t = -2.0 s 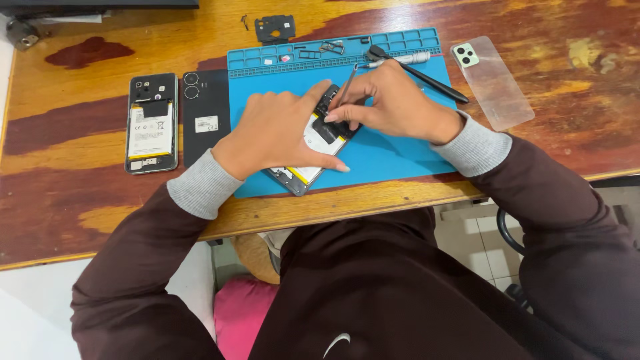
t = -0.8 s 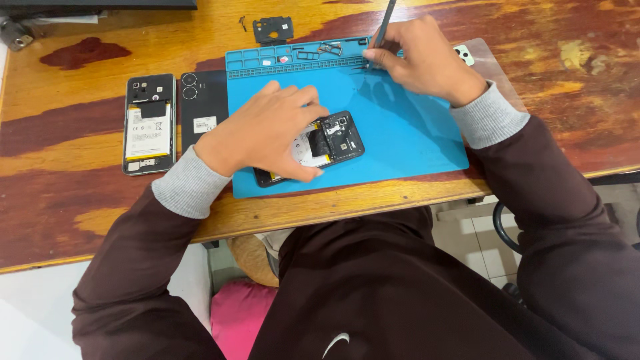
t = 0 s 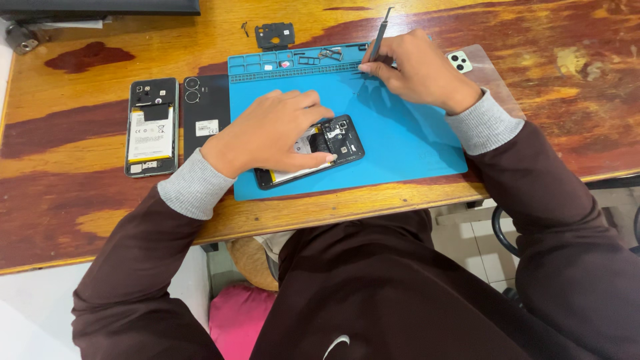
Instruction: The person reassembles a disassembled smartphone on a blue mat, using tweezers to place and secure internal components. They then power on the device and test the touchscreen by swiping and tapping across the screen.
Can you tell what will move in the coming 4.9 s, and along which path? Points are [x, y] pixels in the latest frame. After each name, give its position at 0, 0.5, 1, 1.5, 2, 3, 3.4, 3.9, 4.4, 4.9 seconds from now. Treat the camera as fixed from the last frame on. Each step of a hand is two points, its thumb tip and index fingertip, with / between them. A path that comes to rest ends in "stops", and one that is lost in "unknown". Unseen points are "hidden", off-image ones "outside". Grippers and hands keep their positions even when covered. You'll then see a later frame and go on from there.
opened black smartphone with exposed battery: [310, 152] [313, 146] [316, 145] [327, 143] stops
dark metal tweezers: [378, 42] [383, 38] [387, 34] [384, 65] [384, 71] [379, 74] stops
left hand: [330, 160]/[327, 119] [335, 136]/[329, 109] [337, 133]/[331, 108] [345, 117]/[340, 93] [351, 116]/[340, 103] [344, 110]/[338, 104] stops
right hand: [366, 68]/[367, 64] [370, 62]/[373, 56] [373, 59]/[373, 52] [359, 91]/[361, 87] [361, 97]/[363, 95] [358, 100]/[357, 94] stops

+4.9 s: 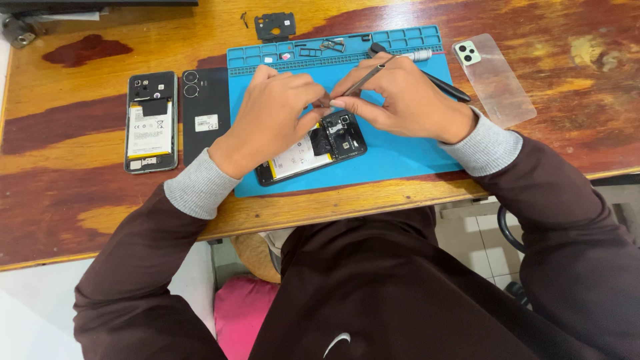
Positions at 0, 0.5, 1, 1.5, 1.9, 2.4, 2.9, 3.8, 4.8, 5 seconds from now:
opened black smartphone with exposed battery: [311, 148] [311, 148] [311, 148] [311, 148] [311, 148] [310, 156] [310, 157] [332, 161] stops
dark metal tweezers: [360, 83] [359, 85] [359, 85] [358, 87] [357, 86] [353, 97] [359, 101] [385, 132] [394, 111] [391, 113]
left hand: [327, 114]/[322, 107] [328, 114]/[322, 108] [329, 115]/[322, 108] [329, 114]/[321, 107] [340, 136]/[335, 94] [341, 171]/[340, 99] [344, 169]/[338, 107] [393, 139]/[393, 122] [400, 120]/[400, 112] [401, 123]/[392, 115]
right hand: [340, 107]/[337, 101] [340, 110]/[335, 104] [340, 110]/[337, 104] [338, 112]/[334, 107] [342, 112]/[342, 104] [349, 129]/[349, 124] [348, 134]/[350, 123] [385, 156]/[384, 145] [389, 137]/[390, 128] [390, 137]/[391, 129]

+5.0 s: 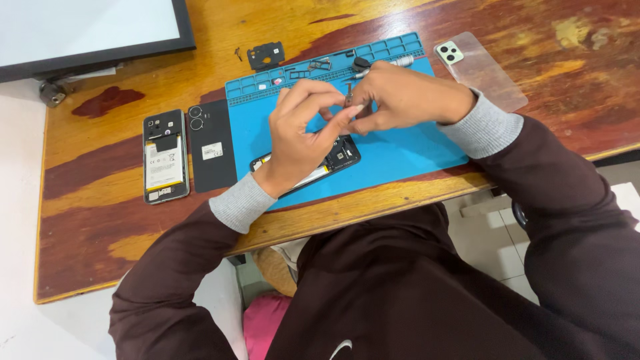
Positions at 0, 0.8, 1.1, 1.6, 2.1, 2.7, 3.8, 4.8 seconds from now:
dark metal tweezers: [348, 104] [343, 106] [339, 101] [337, 103] [350, 79] [354, 60] [349, 73] [347, 84]
left hand: [356, 112]/[343, 105] [354, 113]/[339, 107] [354, 115]/[339, 103] [346, 110]/[348, 95] [333, 110]/[322, 110] [327, 118]/[316, 120] [337, 125]/[326, 119] [338, 129]/[323, 123]
right hand: [354, 130]/[356, 122] [347, 139]/[354, 122] [344, 127]/[359, 117] [345, 135]/[343, 124] [346, 117]/[355, 106] [346, 86]/[348, 75] [337, 104]/[334, 101] [337, 114]/[329, 108]

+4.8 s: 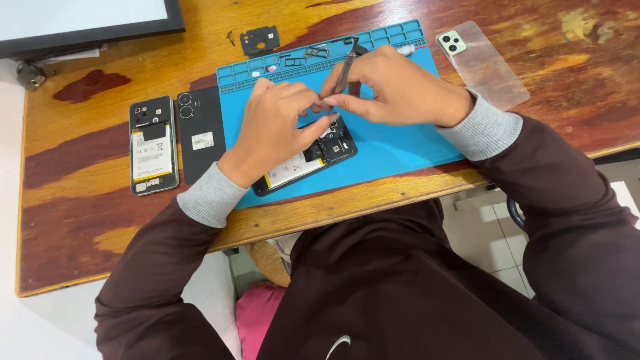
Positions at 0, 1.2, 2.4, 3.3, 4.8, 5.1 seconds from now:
opened black smartphone with exposed battery: [302, 155] [297, 120] [304, 111] [300, 115] [302, 130] [302, 130]
dark metal tweezers: [344, 73] [404, 26] [373, 48] [361, 73] [363, 66] [371, 76]
left hand: [334, 121]/[318, 114] [318, 105]/[306, 97] [312, 95]/[324, 64] [313, 97]/[327, 72] [303, 119]/[317, 61] [304, 119]/[319, 61]
right hand: [333, 105]/[324, 99] [351, 42]/[351, 37] [335, 66]/[335, 60] [330, 87]/[336, 71] [333, 87]/[329, 78] [330, 96]/[330, 82]

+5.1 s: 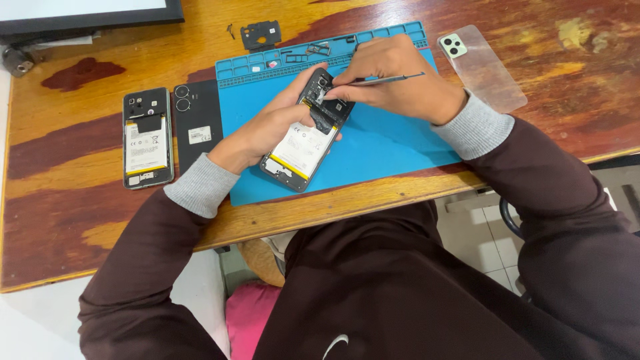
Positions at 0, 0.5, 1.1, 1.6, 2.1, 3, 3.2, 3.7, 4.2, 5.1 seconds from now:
dark metal tweezers: [378, 81] [376, 79] [362, 66] [354, 69] [354, 77] [358, 68] [365, 62] [351, 67] [369, 84] [359, 68]
left hand: [310, 121]/[326, 63] [312, 122]/[326, 66] [322, 110]/[332, 70] [324, 113]/[332, 70] [325, 114]/[328, 66] [317, 118]/[327, 73] [317, 122]/[325, 74] [320, 117]/[329, 74] stops
right hand: [337, 98]/[337, 84] [330, 90]/[359, 91] [332, 84]/[323, 86] [337, 91]/[329, 85] [326, 92]/[333, 85] [332, 92]/[336, 82] [326, 79]/[345, 83] [333, 88]/[325, 83] [322, 93]/[342, 89] [333, 95]/[320, 86]

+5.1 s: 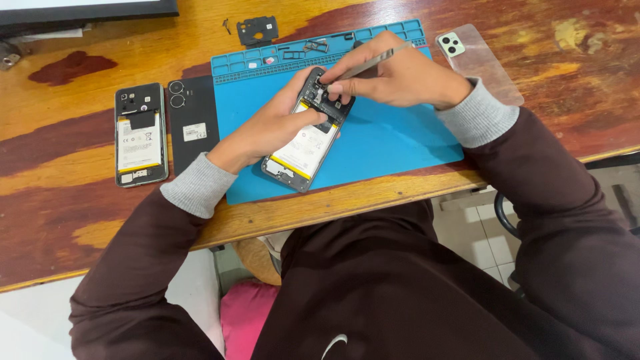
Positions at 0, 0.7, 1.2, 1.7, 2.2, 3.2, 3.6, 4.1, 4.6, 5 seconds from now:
opened black smartphone with exposed battery: [308, 130] [309, 131] [309, 131] [309, 131] [308, 131] [309, 130] [310, 131] [295, 122] [287, 104] [270, 112]
dark metal tweezers: [364, 66] [353, 47] [362, 51] [363, 69] [364, 54] [361, 69] [358, 54] [367, 25] [387, 26] [385, 31]
left hand: [325, 118]/[330, 71] [323, 117]/[326, 72] [323, 117]/[326, 74] [322, 119]/[328, 74] [325, 122]/[325, 74] [328, 123]/[327, 73] [328, 123]/[329, 76] [312, 94]/[309, 64] [285, 65]/[269, 48] [261, 97]/[250, 40]
right hand: [337, 94]/[323, 84] [325, 79]/[333, 77] [328, 86]/[329, 75] [331, 102]/[330, 81] [318, 76]/[337, 80] [333, 99]/[329, 84] [324, 85]/[327, 82] [345, 33]/[347, 51] [354, 58]/[359, 53] [350, 63]/[352, 61]

